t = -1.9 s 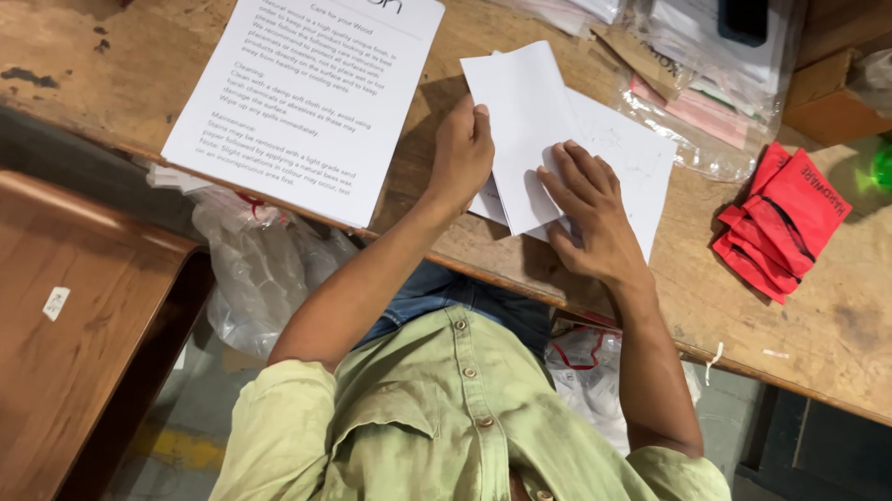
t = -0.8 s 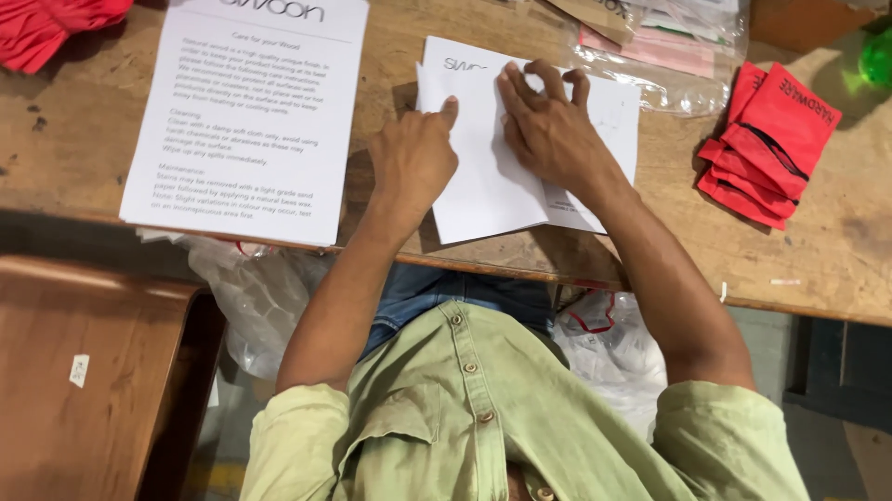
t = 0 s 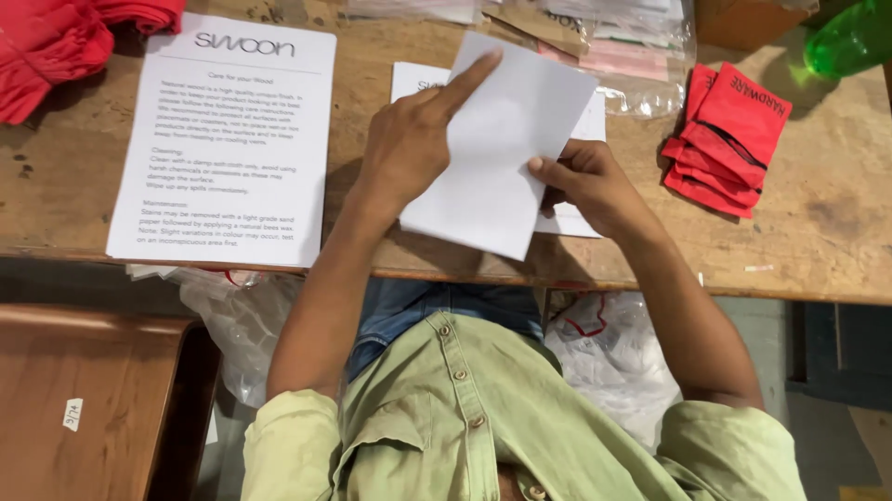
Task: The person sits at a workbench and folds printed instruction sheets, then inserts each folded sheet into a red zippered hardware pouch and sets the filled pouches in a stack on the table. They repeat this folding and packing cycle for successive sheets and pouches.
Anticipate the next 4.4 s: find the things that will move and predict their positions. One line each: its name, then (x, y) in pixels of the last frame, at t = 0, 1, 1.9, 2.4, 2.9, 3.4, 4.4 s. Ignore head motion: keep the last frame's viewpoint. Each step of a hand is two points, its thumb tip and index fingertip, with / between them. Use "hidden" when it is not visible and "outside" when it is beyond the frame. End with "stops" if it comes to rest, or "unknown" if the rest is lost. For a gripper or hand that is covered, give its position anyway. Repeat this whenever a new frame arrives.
folded white instruction sheet: (499, 146) (480, 119) (475, 116) (476, 116) (482, 121) (492, 142) (542, 41)
left hand: (441, 116)/(492, 62) (487, 204)/(487, 186) (489, 204)/(492, 182) (524, 190)/(504, 171) (517, 193)/(535, 154) (496, 120)/(480, 76) (476, 67)/(479, 50)
right hand: (537, 164)/(530, 151) (531, 159)/(502, 127) (533, 158)/(510, 118) (569, 174)/(553, 162) (565, 193)/(550, 159) (548, 184)/(543, 165) (559, 81)/(556, 102)

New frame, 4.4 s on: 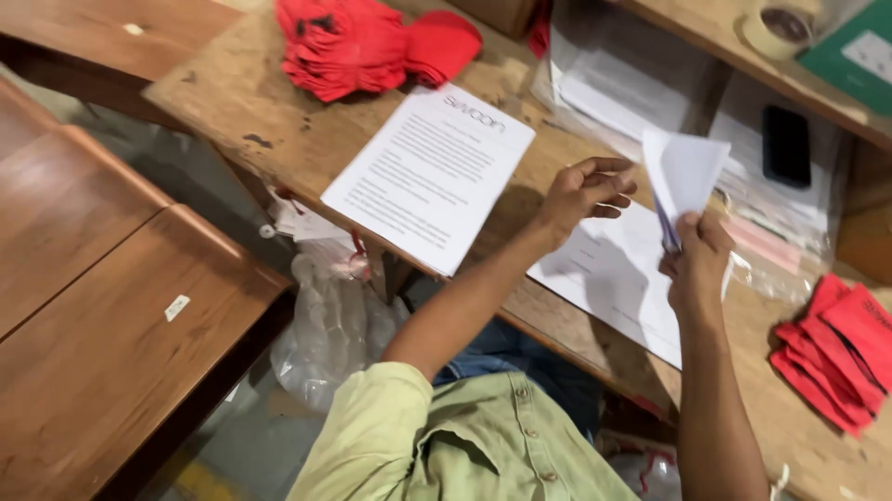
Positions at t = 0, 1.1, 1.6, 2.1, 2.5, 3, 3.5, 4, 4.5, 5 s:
folded white instruction sheet: (683, 178) (662, 239) (669, 246) (676, 248) (678, 249) (681, 252) (682, 252) (686, 253) (684, 251) (679, 250)
left hand: (624, 177)/(629, 167) (657, 213)/(654, 207) (659, 215)/(662, 216) (660, 217)/(663, 223) (657, 219)/(661, 225) stops
right hand: (688, 213)/(679, 229) (688, 218)/(660, 240) (691, 218)/(666, 245) (691, 217)/(670, 250) (690, 220)/(662, 246) (680, 223)/(663, 247) (690, 226)/(664, 246) (695, 223)/(667, 240) (697, 224)/(670, 250) (698, 225)/(674, 248)

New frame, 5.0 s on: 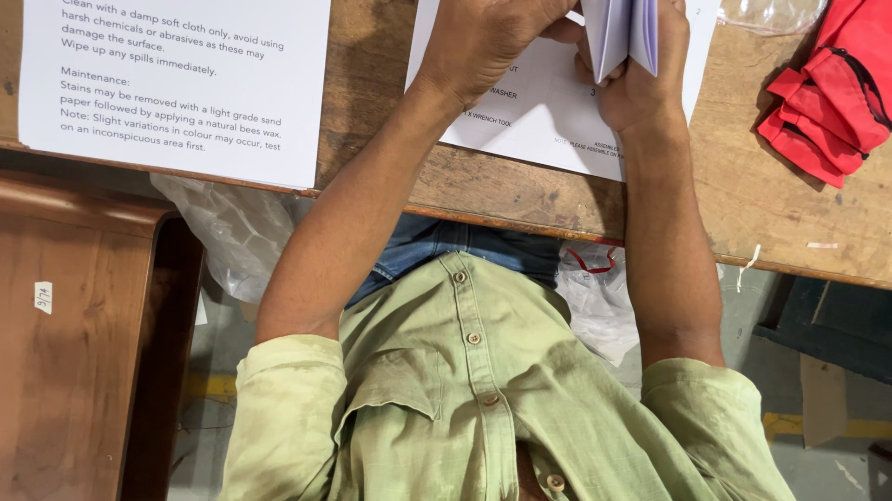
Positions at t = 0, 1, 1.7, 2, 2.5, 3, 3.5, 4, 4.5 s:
folded white instruction sheet: (622, 35) (628, 13) (638, 15) (639, 17) (633, 18) (638, 10) outside outside outside
left hand: outside (617, 22)/outside (616, 12)/outside (612, 10)/outside outside outside/(588, 10) outside outside (592, 28)/outside
right hand: outside/(613, 30) (645, 56)/outside outside outside outside outside outside (621, 1)/(610, 1) outside/(627, 44)

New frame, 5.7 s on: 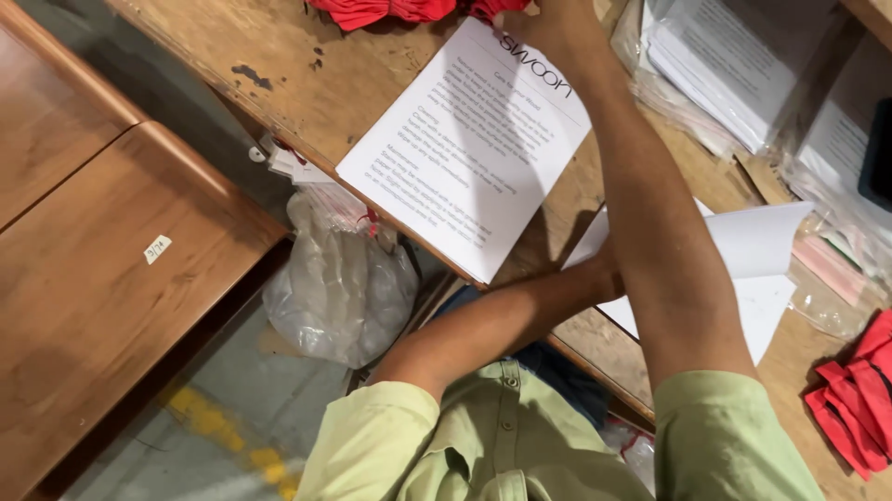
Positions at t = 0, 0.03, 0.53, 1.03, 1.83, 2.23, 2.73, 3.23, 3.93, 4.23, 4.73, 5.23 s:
folded white instruction sheet: (753, 242) (753, 236) (748, 231) (705, 345) (804, 242) (721, 249) (733, 224) (733, 246) (744, 308) (712, 317) (681, 325) (662, 311)
red zippered hardware pouch: hidden hidden outside (849, 88) (651, 195) (644, 206) (675, 234) (641, 249) (613, 231) (617, 224) (643, 214) (628, 197)
left hand: (668, 205)/(672, 193) (667, 204)/(670, 193) (670, 211)/(660, 204) (621, 309)/(707, 292) (708, 254)/(735, 210) (687, 265)/(680, 258) (656, 306)/(637, 301) (677, 281)/(674, 260) (669, 261)/(660, 258) (675, 261)/(661, 260) (679, 254)/(672, 251) (670, 252)/(658, 246)
right hand: (500, 12)/outside (502, 4)/outside outside outside (816, 270)/(852, 237) (717, 286)/(707, 270) (736, 266)/(717, 273) (756, 268)/(750, 263) (741, 328)/(752, 308) (707, 338)/(710, 311) (678, 354)/(676, 326) (699, 284)/(698, 265)

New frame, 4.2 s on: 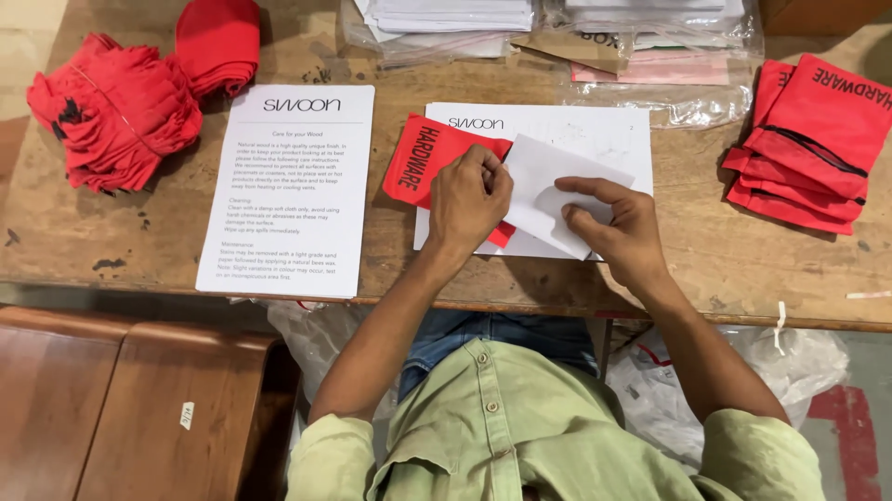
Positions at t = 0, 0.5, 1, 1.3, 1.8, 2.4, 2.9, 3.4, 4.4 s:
folded white instruction sheet: (560, 192) (544, 215) (544, 209) (544, 206) (543, 206) (551, 195) (541, 200) (553, 165) (561, 155)
red zippered hardware pouch: (439, 170) (450, 149) (440, 142) (441, 149) (443, 126) (443, 134) (469, 115) (482, 93) (456, 114)
left hand: (505, 166)/(495, 173) (502, 159)/(497, 161) (506, 161)/(494, 162) (501, 153)/(497, 150) (502, 167)/(511, 150) (506, 164)/(497, 150) (512, 168)/(512, 159) (500, 175)/(498, 158) (509, 176)/(496, 136)
right hand: (568, 212)/(557, 188) (558, 240)/(540, 218) (551, 170)/(548, 153) (534, 168)/(520, 152) (525, 146)/(532, 136) (542, 166)/(556, 166) (549, 162)/(551, 167) (577, 132)/(577, 141) (591, 162)/(588, 133)

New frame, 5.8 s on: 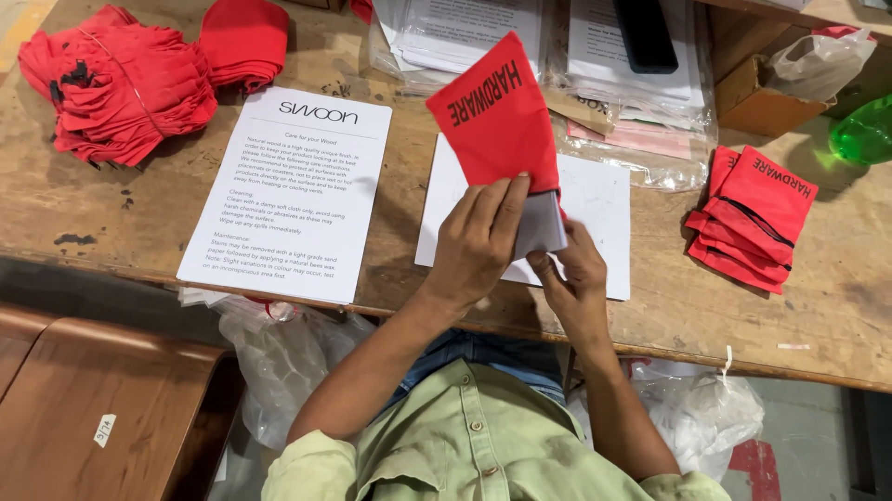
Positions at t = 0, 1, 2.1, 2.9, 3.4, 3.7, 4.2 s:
red zippered hardware pouch: (498, 125) (508, 146) (760, 196) stops
printed assembly instruction sheet: (557, 216) (557, 216) (557, 216) (557, 216) (557, 216) (543, 199) (546, 201)
left hand: (509, 210)/(523, 170) (521, 224)/(543, 187) (510, 272)/(517, 237) (511, 275)/(511, 253) (522, 268)/(516, 239) (545, 271)/(533, 263) (560, 265)/(564, 269)
right hand: (532, 248)/(537, 229) (540, 227)/(565, 221) (614, 258)/(617, 231) (567, 281)/(553, 256) (566, 272)/(558, 250) (573, 257)/(570, 245) (570, 275)/(561, 248)

